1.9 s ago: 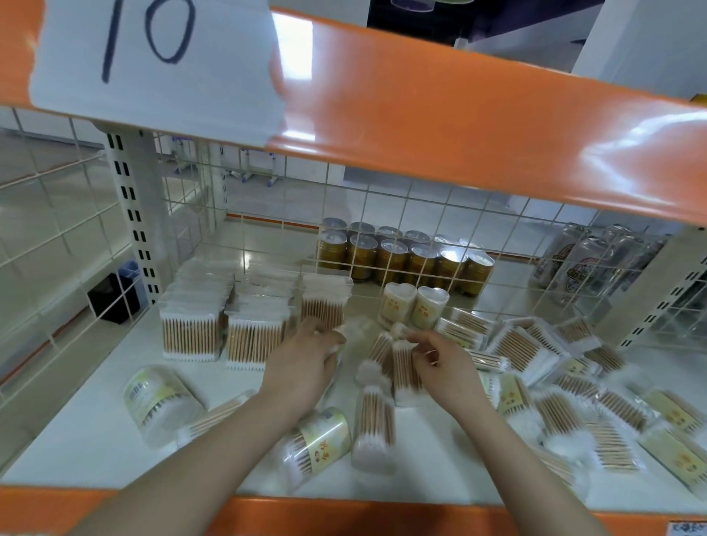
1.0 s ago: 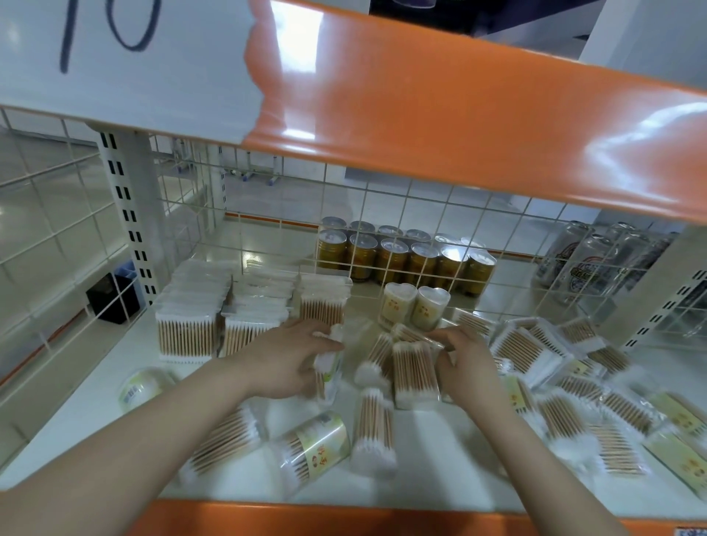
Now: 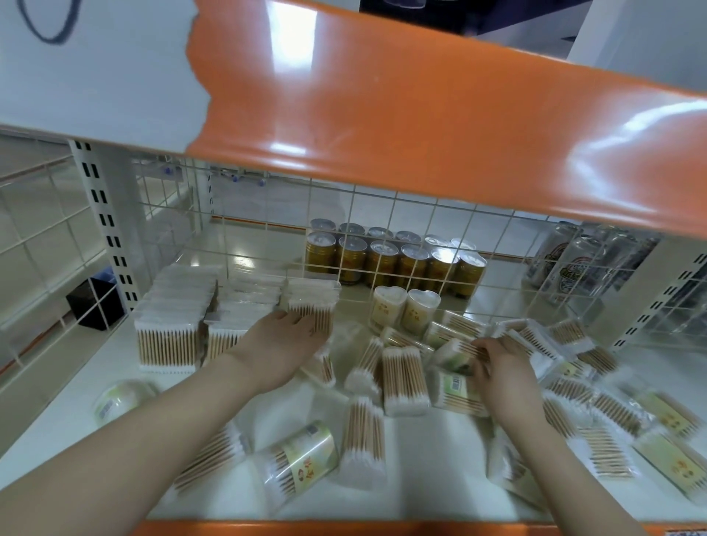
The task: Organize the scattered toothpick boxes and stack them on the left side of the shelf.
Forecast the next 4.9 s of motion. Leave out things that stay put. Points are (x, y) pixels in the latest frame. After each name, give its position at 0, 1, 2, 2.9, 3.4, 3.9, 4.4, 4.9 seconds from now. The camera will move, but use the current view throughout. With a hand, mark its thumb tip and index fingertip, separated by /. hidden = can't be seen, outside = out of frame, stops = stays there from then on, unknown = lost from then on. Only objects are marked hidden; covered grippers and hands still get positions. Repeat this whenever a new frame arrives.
flat swab pack with green label: (319, 367) (315, 330) (315, 329) (298, 330) stops
flat swab pack with green label: (456, 355) (422, 319) (378, 339) (357, 365) (349, 370) (304, 368) (311, 376) (329, 380)
left hand: (292, 340)/(331, 317) (297, 327)/(314, 294) (317, 340)/(314, 335) (334, 326)/(338, 318) (329, 329)/(332, 324) (298, 344)/(289, 339) (318, 374)/(337, 345) (324, 367)/(348, 333)
right hand: (478, 364)/(476, 347) (447, 321)/(448, 308) (409, 336)/(399, 331) (386, 365)/(371, 353) (376, 376)/(364, 360) (404, 360)/(391, 338) (413, 369)/(400, 347) (408, 369)/(397, 346)

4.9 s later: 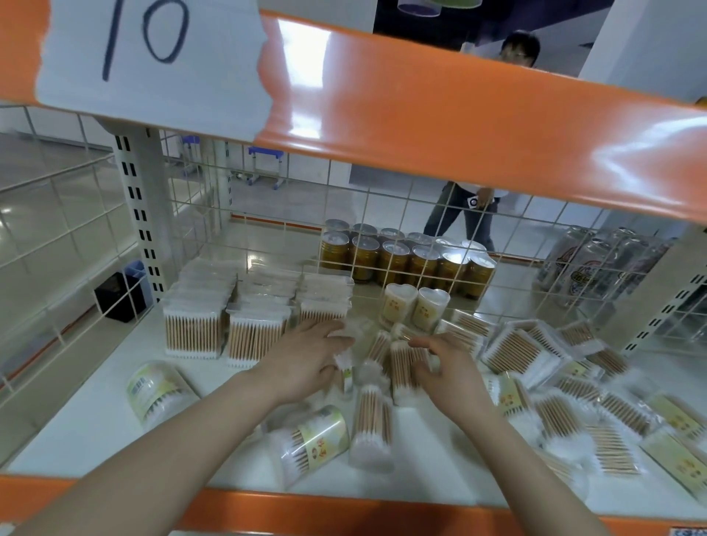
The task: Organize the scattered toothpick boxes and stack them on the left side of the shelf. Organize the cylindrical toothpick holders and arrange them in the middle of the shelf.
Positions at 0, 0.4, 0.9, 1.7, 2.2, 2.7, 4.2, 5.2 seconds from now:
flat swab pack with green label: (342, 365) (342, 364) (331, 354) (327, 336) (330, 337) hidden (389, 345) (342, 328)
left hand: (337, 356)/(360, 326) (337, 352)/(348, 331) (296, 379)/(305, 351) (287, 361)/(306, 328) (294, 361)/(312, 321) (343, 360)/(348, 343) (389, 358)/(387, 347) (351, 324)/(350, 293)
right hand: (417, 360)/(407, 339) (367, 358)/(366, 333) (348, 341)/(348, 324) (344, 322)/(348, 310) (349, 319)/(356, 307) (403, 336)/(401, 328) (483, 359)/(479, 340) (400, 301)/(400, 281)

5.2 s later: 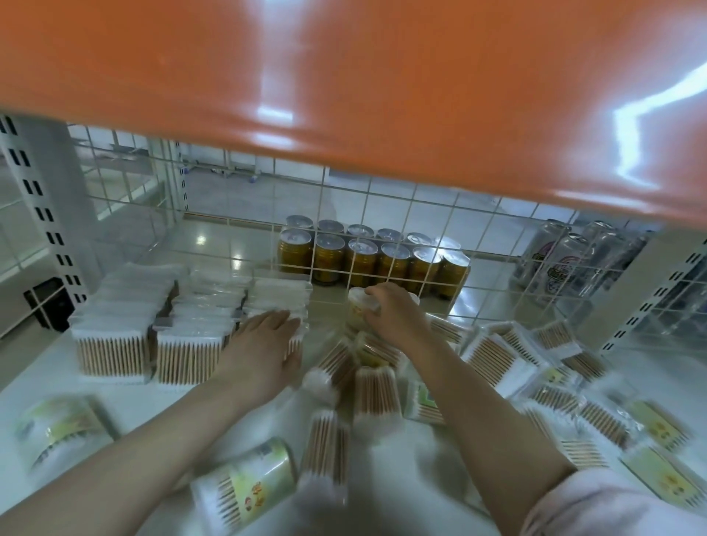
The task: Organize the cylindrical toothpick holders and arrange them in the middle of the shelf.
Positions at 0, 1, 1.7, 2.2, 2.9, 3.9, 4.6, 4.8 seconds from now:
flat swab pack with green label: (294, 343) hidden hidden hidden hidden (283, 405) (287, 400) (286, 400)
heart-shaped swab holder: (360, 307) (342, 309) (329, 329) (331, 342) (323, 353) (344, 302) (338, 312) (339, 313)
left hand: (304, 338)/(304, 302) (331, 340)/(308, 296) (338, 351)/(319, 326) (343, 364)/(326, 341) (344, 381)/(315, 334) (290, 354)/(296, 335) (291, 358)/(298, 341) (292, 362)/(300, 343)
right hand: (363, 307)/(365, 284) (354, 288)/(357, 278) (354, 288)/(347, 295) (356, 296)/(349, 298) (363, 315)/(344, 307) (350, 293)/(363, 268) (350, 308)/(357, 300) (351, 310)/(358, 302)

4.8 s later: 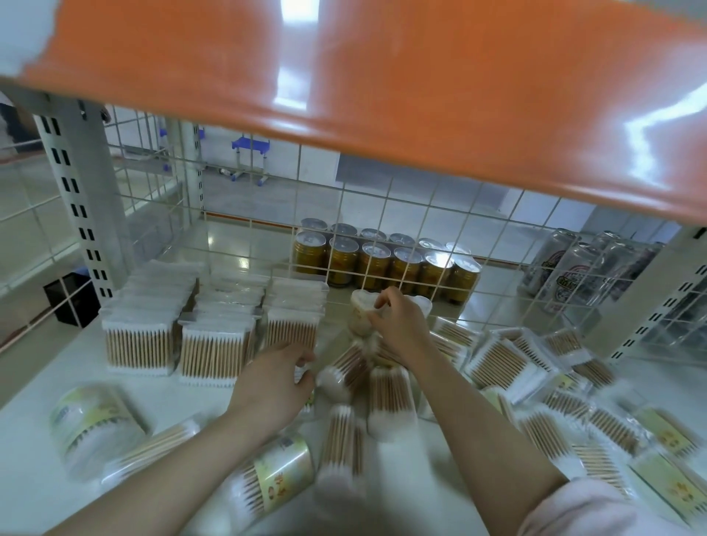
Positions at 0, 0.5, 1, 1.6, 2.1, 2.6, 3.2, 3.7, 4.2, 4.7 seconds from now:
flat swab pack with green label: (305, 396) (302, 406) (292, 405) (289, 403) (288, 398) (289, 410) stops
heart-shaped swab holder: (344, 370) (344, 370) (331, 377) (331, 373) (334, 352) (323, 355) (320, 355) (323, 361) (320, 368) (321, 361)
left hand: (311, 359)/(318, 342) (304, 369)/(312, 352) (290, 375)/(299, 360) (284, 374)/(295, 360) (312, 381)/(303, 349) (340, 389)/(322, 358) (336, 385)/(310, 351) (330, 385)/(300, 350) (324, 392)/(299, 343) (314, 381)/(301, 326)
right hand: (366, 311)/(373, 303) (348, 342)/(349, 323) (323, 370)/(321, 347) (325, 369)/(319, 344) (336, 328)/(335, 313) (340, 319)/(336, 318) (355, 318)/(343, 309) (349, 322)/(344, 321) (349, 332)/(346, 328) (354, 347)/(349, 317)

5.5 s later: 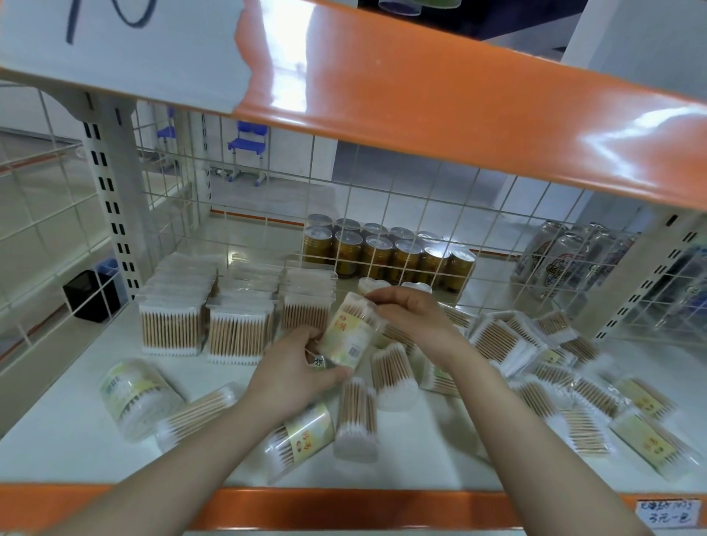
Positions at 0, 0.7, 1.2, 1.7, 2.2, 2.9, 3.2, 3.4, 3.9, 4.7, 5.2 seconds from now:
flat swab pack with green label: (316, 360) hidden hidden (318, 356) (319, 360) (318, 357) (318, 361) (320, 366) (311, 365) (297, 363) (297, 363)
heart-shaped swab holder: (349, 330) (346, 336) (359, 332) (368, 304) (369, 310) (374, 316) (372, 315) (374, 316) (388, 320) stops
heart-shaped swab holder: (393, 376) (393, 376) (393, 376) (393, 376) (393, 376) (393, 376) (393, 376) (393, 376) (393, 376) (413, 404) (425, 400)
left hand: (354, 364)/(328, 329) (365, 369)/(329, 340) (365, 365)/(333, 329) (323, 343)/(322, 329) (321, 343)/(323, 331) (322, 343)/(323, 331) (319, 345)/(322, 335) (318, 347)/(322, 335) (330, 361)/(337, 351) (347, 369)/(354, 358) (352, 373)/(360, 359)
right hand: (373, 304)/(362, 295) (366, 302)/(354, 294) (370, 306)/(370, 293) (363, 299)/(370, 279) (363, 316)/(364, 293) (376, 317)/(373, 302) (374, 316)/(372, 301) (376, 315)/(372, 298) (398, 347)/(387, 332) (413, 421)/(394, 363) (420, 417)/(406, 355)

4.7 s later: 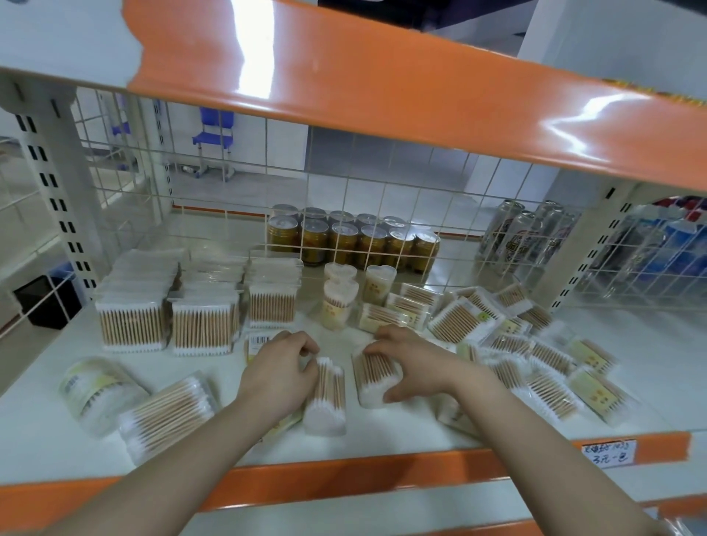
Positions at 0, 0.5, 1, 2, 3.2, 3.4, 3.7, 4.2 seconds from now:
heart-shaped swab holder: (376, 377) (384, 372) (375, 347) (357, 328) (342, 334) (339, 334) (339, 332) (354, 325)
left hand: (313, 350)/(319, 339) (317, 354)/(325, 340) (341, 366)/(337, 330) (349, 349)/(334, 313) (347, 347)/(324, 359) (348, 349)/(320, 349) (350, 348)/(322, 340) (358, 347)/(334, 328)
right hand: (379, 394)/(360, 342) (384, 389)/(370, 333) (374, 347)/(373, 319) (381, 301)/(363, 329) (364, 300)/(354, 297) (363, 302)/(352, 295) (364, 305)/(355, 295) (364, 316)/(365, 295)

